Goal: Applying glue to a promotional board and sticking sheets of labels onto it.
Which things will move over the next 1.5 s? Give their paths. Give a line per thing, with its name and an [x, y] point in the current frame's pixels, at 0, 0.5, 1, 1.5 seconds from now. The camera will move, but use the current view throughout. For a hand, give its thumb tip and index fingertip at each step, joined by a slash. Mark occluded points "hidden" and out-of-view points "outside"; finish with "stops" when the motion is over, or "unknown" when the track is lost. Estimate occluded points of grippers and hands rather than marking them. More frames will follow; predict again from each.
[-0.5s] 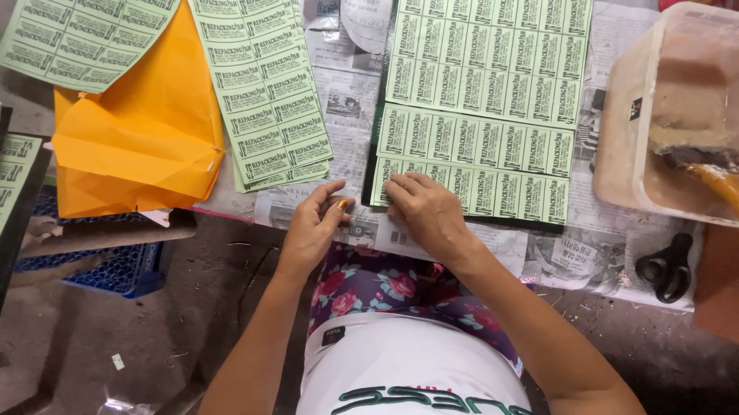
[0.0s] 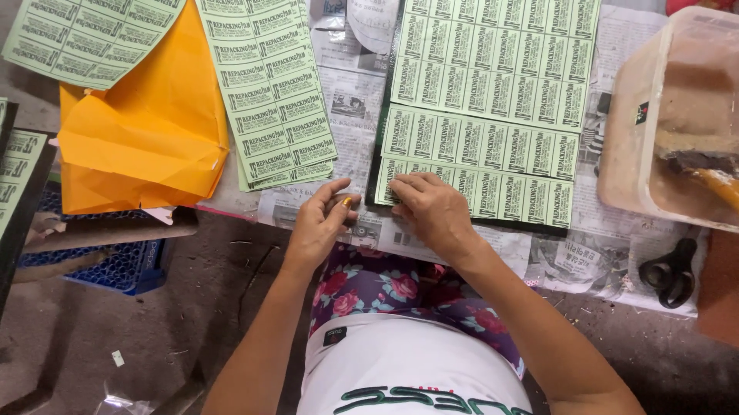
black board covered with green label sheets: [487, 89] [490, 83] [496, 76] [504, 61]
left hand: [346, 202]/[350, 181] [369, 170]/[382, 167] [403, 91]/[412, 101] [435, 67]/[433, 31]
right hand: [399, 206]/[392, 188] [415, 182]/[406, 162] [437, 263]/[431, 239] [524, 234]/[538, 247]

